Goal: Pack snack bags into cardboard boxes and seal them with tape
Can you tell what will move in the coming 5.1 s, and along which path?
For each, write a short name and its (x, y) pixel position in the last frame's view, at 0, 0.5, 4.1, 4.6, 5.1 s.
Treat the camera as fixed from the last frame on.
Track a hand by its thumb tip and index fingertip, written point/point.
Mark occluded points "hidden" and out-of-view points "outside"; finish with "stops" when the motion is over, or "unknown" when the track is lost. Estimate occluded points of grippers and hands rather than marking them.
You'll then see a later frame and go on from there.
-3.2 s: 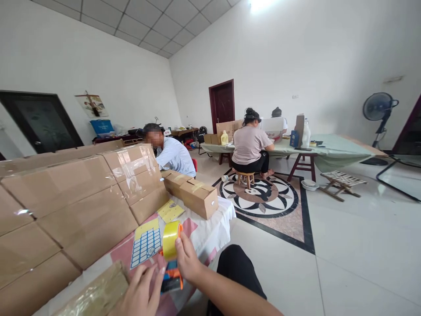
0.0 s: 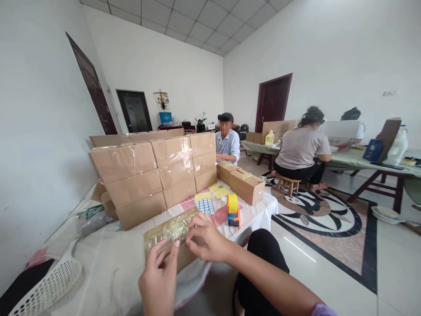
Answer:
small cardboard box with shiny taped top: (171, 240) (180, 242) (258, 191) stops
small brown cardboard box: (105, 200) (105, 200) (105, 200) (103, 195) (32, 248)
strip of clear tape: (179, 235) (174, 228) hidden hidden hidden
left hand: (178, 242)/(167, 241) (157, 243)/(153, 237) (100, 218)/(94, 213) (88, 191)/(90, 193) outside
right hand: (188, 243)/(187, 246) (192, 214)/(193, 219) unknown

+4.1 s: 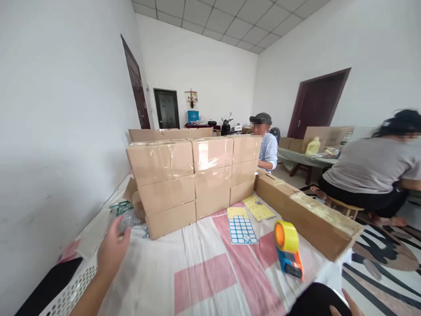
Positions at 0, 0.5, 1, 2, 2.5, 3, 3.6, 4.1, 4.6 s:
small brown cardboard box: (134, 197) (135, 197) (55, 268) (159, 257) (190, 253) (192, 269) (200, 269) (204, 272) (197, 274)
green and clear snack bag: (126, 215) (126, 215) (127, 215) (128, 215) (115, 220) (153, 236) (208, 260) (198, 265) hidden
left hand: (130, 228)/(125, 220) (122, 193)/(124, 194) outside (124, 215)/(116, 218) (94, 231)/(93, 234) unknown

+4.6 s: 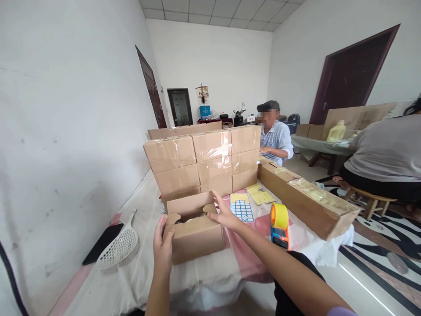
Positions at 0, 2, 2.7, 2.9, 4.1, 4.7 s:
orange and blue tape dispenser with yellow roll: (280, 226) (264, 230) (266, 231) (267, 231) (286, 219) (289, 222)
small brown cardboard box: (193, 230) (204, 235) stops
left hand: (171, 227)/(165, 216) (267, 245)/(261, 228) (272, 249)/(267, 252) (270, 246)/(264, 247) (290, 261)/(278, 260) (287, 262)/(281, 269)
right hand: (208, 213)/(210, 194) (263, 220)/(259, 217) unknown

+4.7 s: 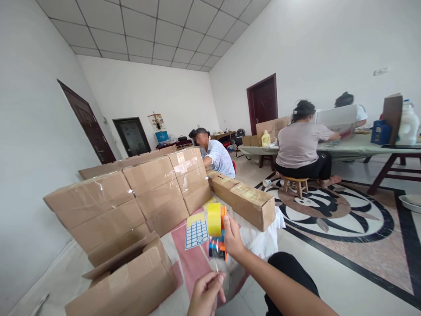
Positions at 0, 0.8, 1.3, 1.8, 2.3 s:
orange and blue tape dispenser with yellow roll: (217, 229) (215, 229) (214, 228) (208, 222) (208, 222)
strip of clear tape: (218, 263) (198, 283) (181, 281) (190, 264) (199, 255)
left hand: (219, 272)/(225, 281) (193, 274)/(197, 272) (176, 264)/(178, 263) (187, 266)/(189, 262) (116, 267)/(99, 259)

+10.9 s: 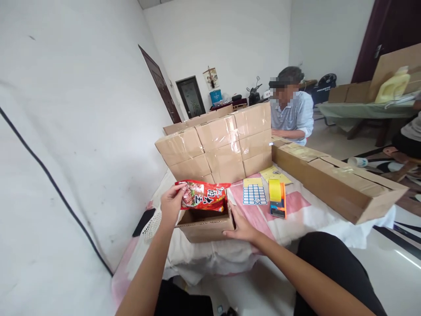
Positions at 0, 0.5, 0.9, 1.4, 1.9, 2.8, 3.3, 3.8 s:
small brown cardboard box: (205, 222) (202, 218) (201, 221) (206, 216) (209, 215) (217, 216) (224, 211) (217, 214)
red snack bag: (203, 196) (208, 213) (214, 217) (217, 211) (207, 211) hidden hidden hidden
left hand: (188, 191)/(188, 189) (175, 213)/(184, 199) (204, 218)/(213, 211) (208, 210)/(212, 212) (197, 233)/(195, 206) (221, 218)/(216, 207) (232, 207)/(221, 203) (265, 206)/(258, 200)
right hand: (223, 236)/(227, 202) (225, 228)/(226, 201) (225, 227)/(223, 200) (224, 220)/(226, 194) (230, 221)/(222, 202) (234, 202)/(230, 201) (277, 184)/(285, 174) (277, 192)/(277, 194)

